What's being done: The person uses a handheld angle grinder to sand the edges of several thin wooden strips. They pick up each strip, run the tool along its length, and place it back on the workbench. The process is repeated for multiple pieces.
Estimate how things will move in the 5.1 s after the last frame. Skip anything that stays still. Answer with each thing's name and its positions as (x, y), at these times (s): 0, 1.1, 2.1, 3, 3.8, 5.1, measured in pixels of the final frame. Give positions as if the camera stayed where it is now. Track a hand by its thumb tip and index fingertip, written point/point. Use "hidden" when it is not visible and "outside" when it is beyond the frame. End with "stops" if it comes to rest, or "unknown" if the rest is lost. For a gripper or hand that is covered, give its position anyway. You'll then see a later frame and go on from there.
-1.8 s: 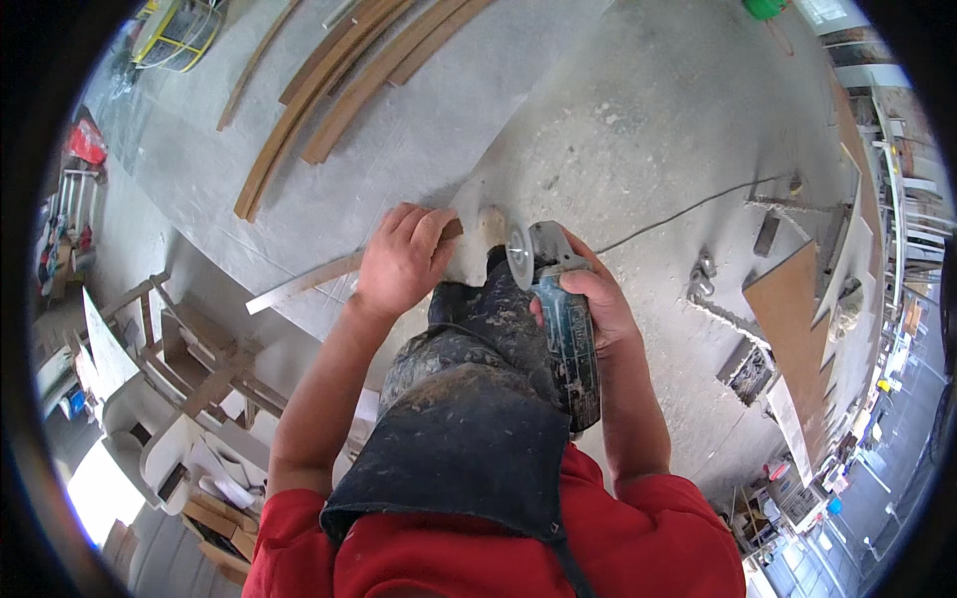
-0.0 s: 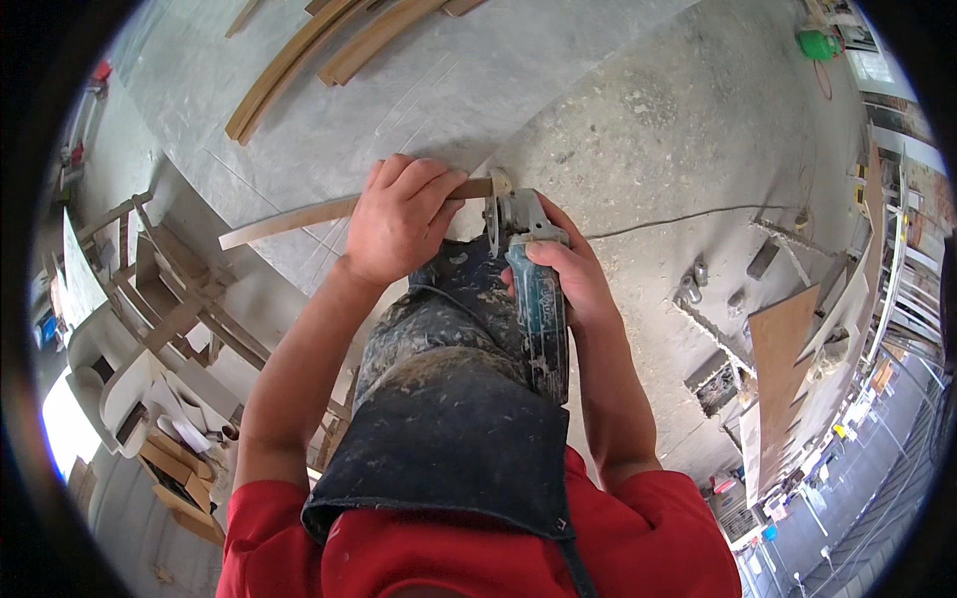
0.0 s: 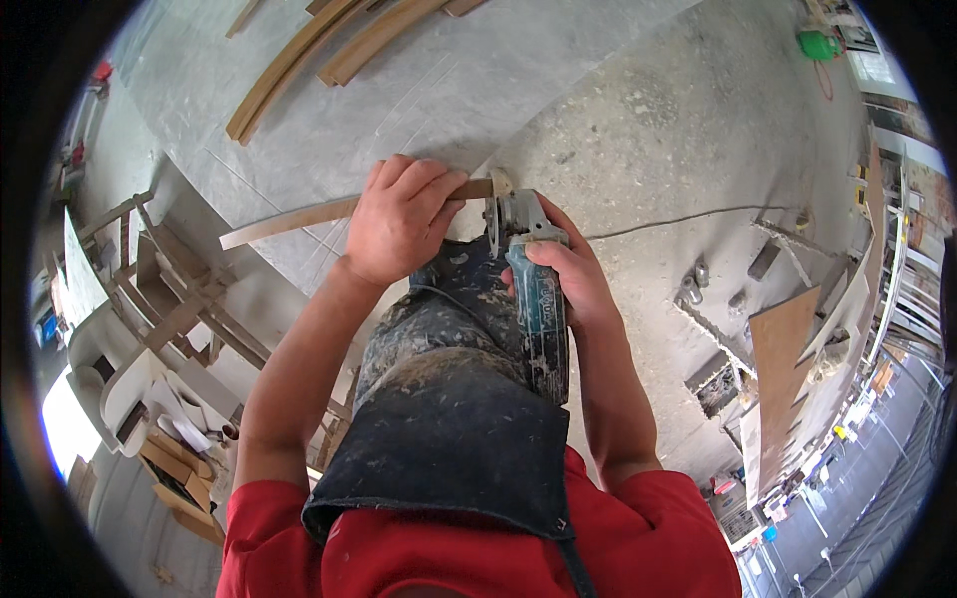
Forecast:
teal and silver angle grinder: (535, 284) (658, 253) (712, 176) (706, 163) (600, 317) (370, 314)
medium-length thin wooden strip: (344, 206) outside hidden outside stops
left hand: (453, 205)/(463, 177) (262, 53)/(260, 44) outside (398, 200)/(424, 141) (344, 281)/(326, 250) (354, 266)/(343, 249)
right hand: (531, 249)/(532, 199) (697, 223)/(688, 197) (744, 157)/(720, 142) (743, 131)/(706, 107) (631, 279)/(612, 218) (395, 335)/(327, 287)

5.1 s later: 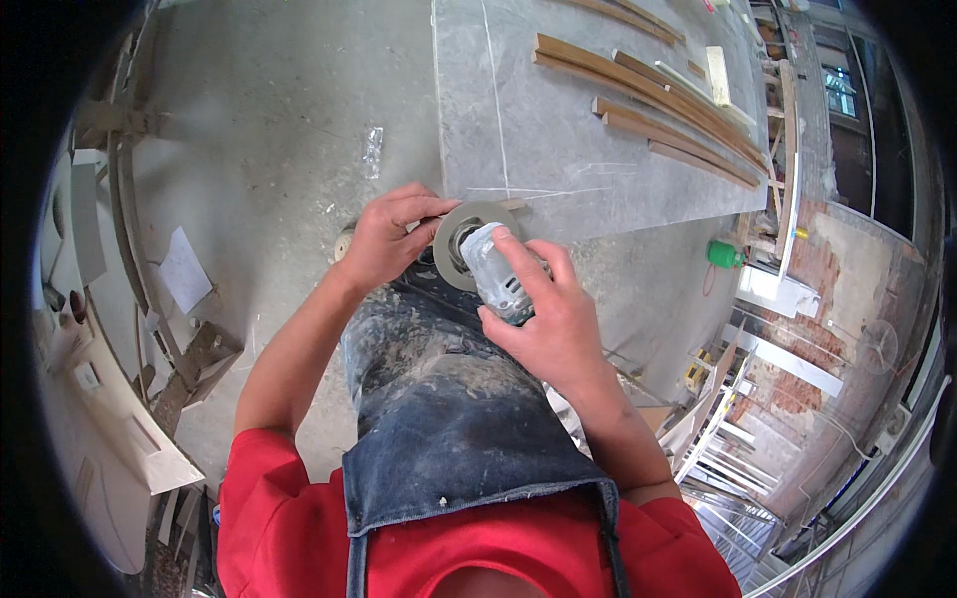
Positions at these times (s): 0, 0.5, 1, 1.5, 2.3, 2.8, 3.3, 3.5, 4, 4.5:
teal and silver angle grinder: (508, 281) (559, 272) (499, 282) (598, 285) (585, 306) (580, 319) (628, 321) (639, 330) (603, 338) (571, 339)
short wooden strip: (481, 208) (476, 215) (481, 210) (473, 211) (458, 289) (467, 301) (465, 284) (493, 240) (552, 186) (570, 206)
left hand: (441, 224)/(457, 204) (440, 228)/(451, 207) (435, 228)/(448, 207) (438, 223)/(443, 207) (472, 287)/(482, 259) (478, 311)/(483, 286) (480, 281)/(485, 234) (518, 217)/(506, 172) (565, 173)/(541, 171) (556, 209)/(581, 205)
right hand: (490, 311)/(500, 231) (539, 290)/(568, 222) (488, 320)/(498, 239) (578, 286)/(617, 226) (555, 343)/(610, 256) (549, 354)/(605, 271) (602, 331)/(662, 261) (630, 326)/(671, 275) (622, 323)/(620, 287) (597, 328)/(583, 288)

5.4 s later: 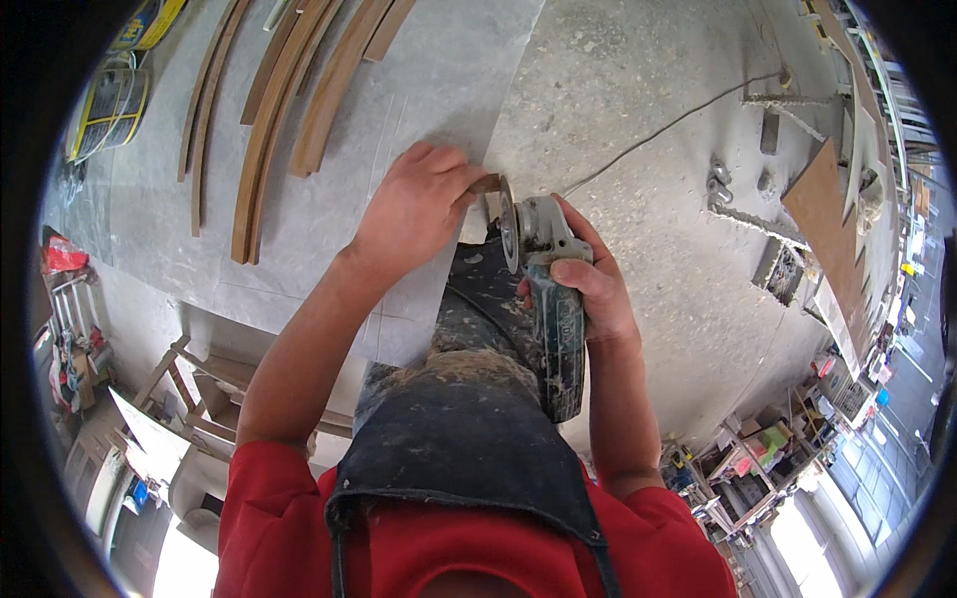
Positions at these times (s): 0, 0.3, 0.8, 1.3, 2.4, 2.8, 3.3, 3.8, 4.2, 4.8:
teal and silver angle grinder: (553, 296) (553, 288) (550, 290) (555, 301) (546, 287) (601, 276) (650, 178) (673, 95) (688, 79) (691, 83)
short wooden strip: (476, 185) (480, 183) (481, 183) (476, 185) (419, 153) (185, 100) (176, 112) stops
long thin wooden strip: (393, 22) (393, 22) (393, 22) (393, 22) (393, 22) (393, 22) (393, 22) (393, 22) outside hidden
left hand: (464, 198)/(478, 174) (465, 199)/(479, 175) (467, 202)/(479, 176) (460, 199)/(472, 177) (416, 174)/(420, 147) (198, 106)/(198, 98) (337, 64)/(329, 44) (400, 36)/(373, 11) outside outside
right hand: (555, 269)/(550, 202) (554, 263)/(548, 198) (550, 263)/(543, 204) (559, 276)/(542, 214) (560, 246)/(536, 214) (619, 239)/(600, 203) (670, 134)/(632, 108) (692, 57)/(643, 34) (707, 44)/(662, 16) (720, 47)/(678, 26)

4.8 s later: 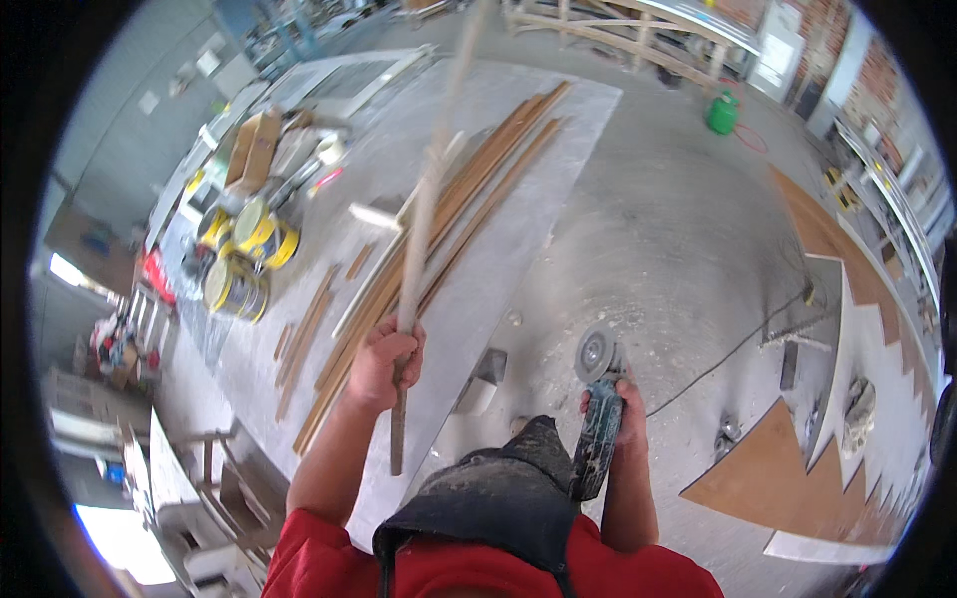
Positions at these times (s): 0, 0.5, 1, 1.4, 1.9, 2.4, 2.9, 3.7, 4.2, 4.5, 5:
teal and silver angle grinder: (600, 414) (596, 409) (601, 406) (603, 404) (582, 412) (546, 492) (444, 539) (387, 549) (437, 505) (501, 434) (394, 534)
long thin wooden strip: (422, 224) (260, 380) (368, 435) (407, 439) (414, 436) (392, 459) (410, 464) (416, 455) (418, 455) (419, 458) (417, 449)
left hand: (415, 337)/(421, 330) (97, 331)/(111, 321) (304, 493)/(312, 485) (370, 481)/(387, 472) (388, 469)/(408, 466) (352, 555)/(330, 543) (381, 541)/(370, 532) (389, 526)/(377, 520) stops
right hand: (623, 382)/(611, 354) (606, 367)/(584, 355) (619, 359)/(591, 360) (611, 355)/(584, 354) (585, 365)/(554, 362) (552, 467)/(531, 463) (429, 545)/(438, 497) (400, 569)/(378, 528) (435, 520)/(426, 473) (480, 439)/(493, 389) (406, 559)/(388, 513)

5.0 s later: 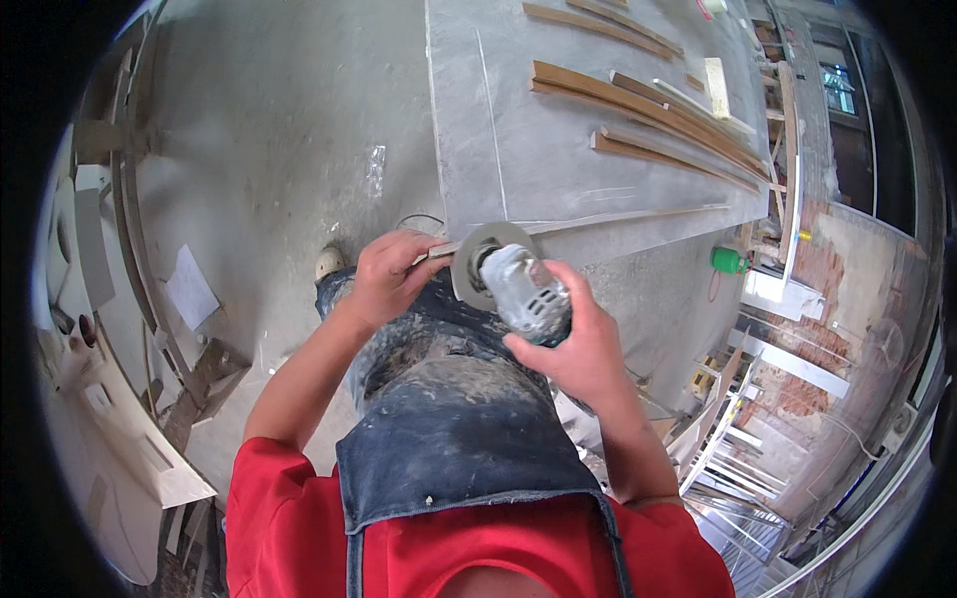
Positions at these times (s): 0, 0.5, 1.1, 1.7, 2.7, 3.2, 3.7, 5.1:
teal and silver angle grinder: (525, 293) (580, 283) (643, 286) (633, 258) (701, 280) (557, 266) (690, 256) (627, 334)
long thin wooden strip: (591, 221) (591, 220) (577, 221) (550, 214) (538, 212) (529, 213) (522, 200) (609, 203)
left hand: (443, 262)/(442, 245) (434, 261)/(436, 247) (376, 263)/(374, 255) (297, 263)/(291, 258) (263, 270)/(267, 263) (272, 266)/(270, 261) (256, 259)/(255, 254) (591, 208)/(607, 203)
right hand: (510, 340)/(549, 262) (561, 311)/(600, 253) (629, 283)/(662, 256) (619, 273)/(648, 244) (710, 253)/(721, 257) (553, 305)/(579, 244) (688, 246)/(705, 243) (651, 323)/(628, 310)

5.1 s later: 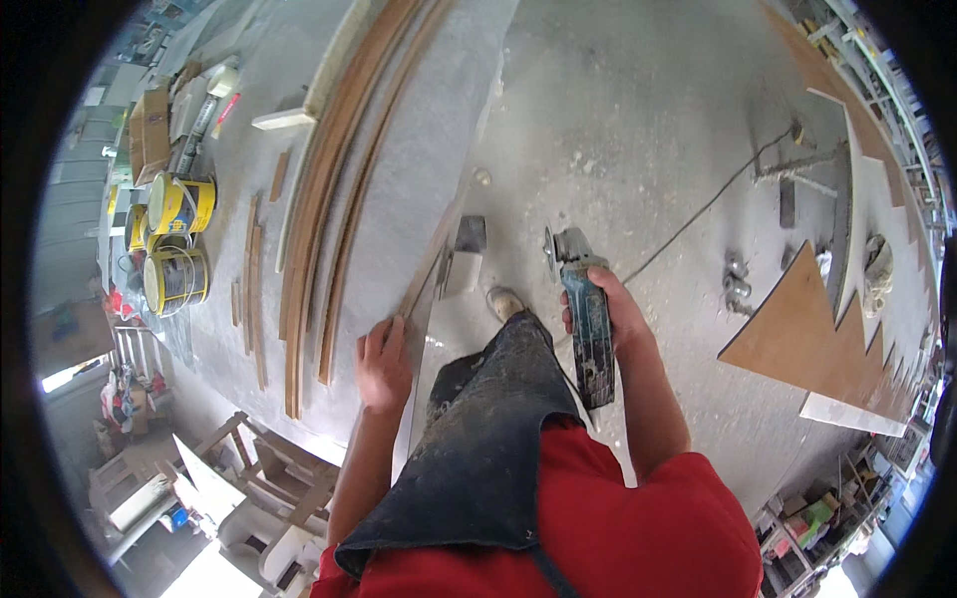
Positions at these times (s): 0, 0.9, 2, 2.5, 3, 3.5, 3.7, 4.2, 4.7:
teal and silver angle grinder: (585, 311) (552, 321) (552, 326) (587, 330) (595, 354) (578, 380) (568, 396) (520, 424) (519, 425)
long thin wooden strip: (407, 306) (384, 376) (382, 383) (396, 397) (380, 420) (251, 459) (295, 416) (351, 408) (348, 414)
left hand: (400, 340)/(401, 318) (433, 330)/(429, 311) (440, 336)/(431, 311) (347, 479)/(334, 469) (350, 492)/(346, 496) (147, 516)/(149, 504) (216, 463)/(227, 462) (283, 432)/(288, 437) (285, 433)/(289, 442)
right hand: (593, 267)/(568, 280) (541, 285)/(522, 308) (533, 291)/(527, 306) (580, 284)/(570, 315) (599, 308)/(576, 330) (587, 339)/(563, 351) (577, 355)/(552, 368) (511, 392)/(500, 403) (502, 396)/(496, 401)

